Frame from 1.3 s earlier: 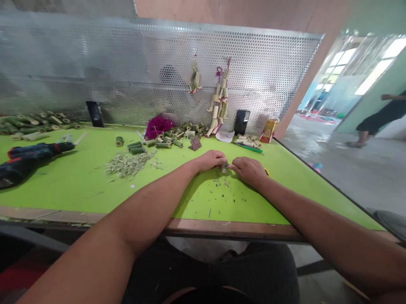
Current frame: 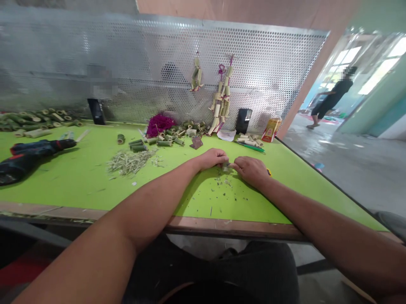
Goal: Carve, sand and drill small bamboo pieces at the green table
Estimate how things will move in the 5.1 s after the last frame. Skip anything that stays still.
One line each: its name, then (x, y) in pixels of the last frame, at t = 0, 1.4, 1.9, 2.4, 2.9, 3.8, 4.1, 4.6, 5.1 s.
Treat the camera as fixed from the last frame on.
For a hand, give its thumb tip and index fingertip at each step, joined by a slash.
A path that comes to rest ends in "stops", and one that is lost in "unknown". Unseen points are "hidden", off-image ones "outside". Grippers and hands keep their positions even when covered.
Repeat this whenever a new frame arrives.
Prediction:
right hand: (230, 164)/(236, 169) (230, 164)/(236, 169) (231, 163)/(236, 169) (227, 172)/(233, 174) (229, 165)/(235, 170) (227, 171)/(233, 173) (231, 162)/(237, 169) (230, 164)/(236, 169) (228, 167)/(235, 171)

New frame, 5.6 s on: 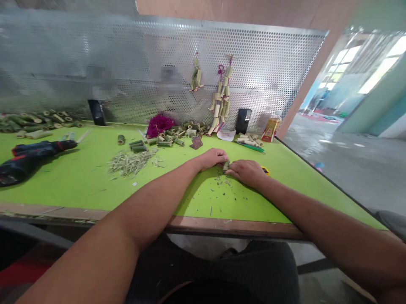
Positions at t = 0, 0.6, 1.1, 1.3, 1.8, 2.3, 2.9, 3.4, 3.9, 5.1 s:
right hand: (226, 171)/(233, 173) (231, 162)/(237, 169) (230, 163)/(237, 169) (230, 166)/(236, 170) (227, 170)/(233, 172) (232, 162)/(238, 168) (231, 164)/(236, 169) (228, 171)/(235, 174) (230, 163)/(238, 168) (227, 166)/(233, 170)

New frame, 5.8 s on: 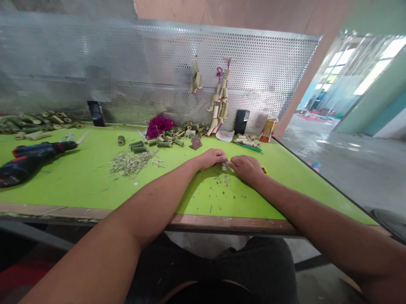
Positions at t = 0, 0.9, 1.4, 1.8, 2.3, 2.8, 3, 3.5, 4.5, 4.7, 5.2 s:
short pale bamboo piece: (224, 165) (224, 165) (223, 165) (224, 164) (223, 163) (224, 165) (224, 165) (224, 166) (224, 164) (224, 163) (223, 150)
yellow and black utility knife: (246, 166) (246, 167) (246, 167) (247, 166) (244, 168) (245, 166) (245, 166) (245, 167) (246, 166) (245, 168) (253, 159)
left hand: (229, 159)/(224, 162) (229, 159)/(224, 163) (228, 158)/(224, 162) (229, 158)/(223, 162) (226, 157)/(223, 161) (229, 159)/(223, 163) (229, 159)/(223, 163) (228, 159)/(223, 163) (227, 158)/(223, 162) (226, 157)/(223, 161) (222, 142)/(223, 146)
right hand: (227, 162)/(234, 167) (228, 162)/(234, 166) (225, 166)/(232, 169) (228, 161)/(234, 166) (223, 169)/(229, 171) (227, 161)/(233, 167) (226, 161)/(233, 167) (226, 163)/(232, 167) (228, 161)/(233, 166) (224, 166)/(231, 170) (243, 146)/(247, 156)

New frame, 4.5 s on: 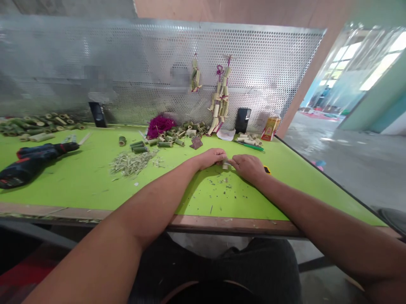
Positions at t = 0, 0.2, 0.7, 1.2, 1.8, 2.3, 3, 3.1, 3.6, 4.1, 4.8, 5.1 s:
short pale bamboo piece: (225, 164) (225, 162) (224, 149) (226, 154) (223, 163) stops
yellow and black utility knife: (248, 165) (247, 167) (255, 158) (259, 157) (252, 166) (252, 164) (245, 166) stops
left hand: (228, 158)/(224, 162) (227, 157)/(224, 160) (223, 141)/(224, 146) (229, 146)/(227, 151) (223, 172)/(224, 165) (227, 165)/(224, 166) (226, 159)/(223, 164) stops
right hand: (229, 161)/(235, 165) (225, 165)/(233, 169) (244, 145)/(248, 155) (245, 156)/(246, 153) (239, 167)/(240, 166) (242, 165)/(240, 164) (232, 163)/(237, 168) (231, 164)/(236, 168) (229, 165)/(235, 170) stops

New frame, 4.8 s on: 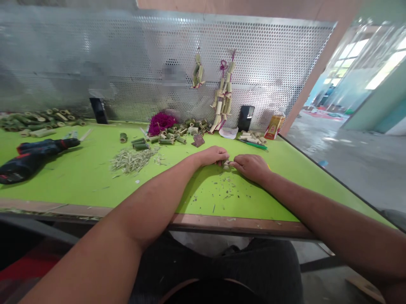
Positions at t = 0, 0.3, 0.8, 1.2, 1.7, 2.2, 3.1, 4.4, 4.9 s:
short pale bamboo piece: (226, 163) (226, 163) (227, 163) (227, 162) (226, 162) (226, 156) (226, 146) (230, 146) (231, 146)
yellow and black utility knife: (249, 166) (248, 166) (251, 166) (250, 167) (251, 164) (265, 155) (250, 153) (244, 156) (244, 155)
left hand: (230, 157)/(225, 162) (230, 157)/(225, 162) (229, 156)/(224, 161) (231, 157)/(225, 162) (229, 159)/(228, 155) (232, 159)/(228, 160) (233, 149)/(233, 140) (237, 149)/(236, 142) (238, 147)/(236, 141)
right hand: (231, 162)/(237, 168) (230, 164)/(237, 168) (232, 161)/(238, 167) (231, 163)/(237, 167) (234, 158)/(242, 165) (250, 150)/(255, 153) (242, 153)/(239, 145) (238, 155)/(236, 150) (237, 155)/(236, 150)

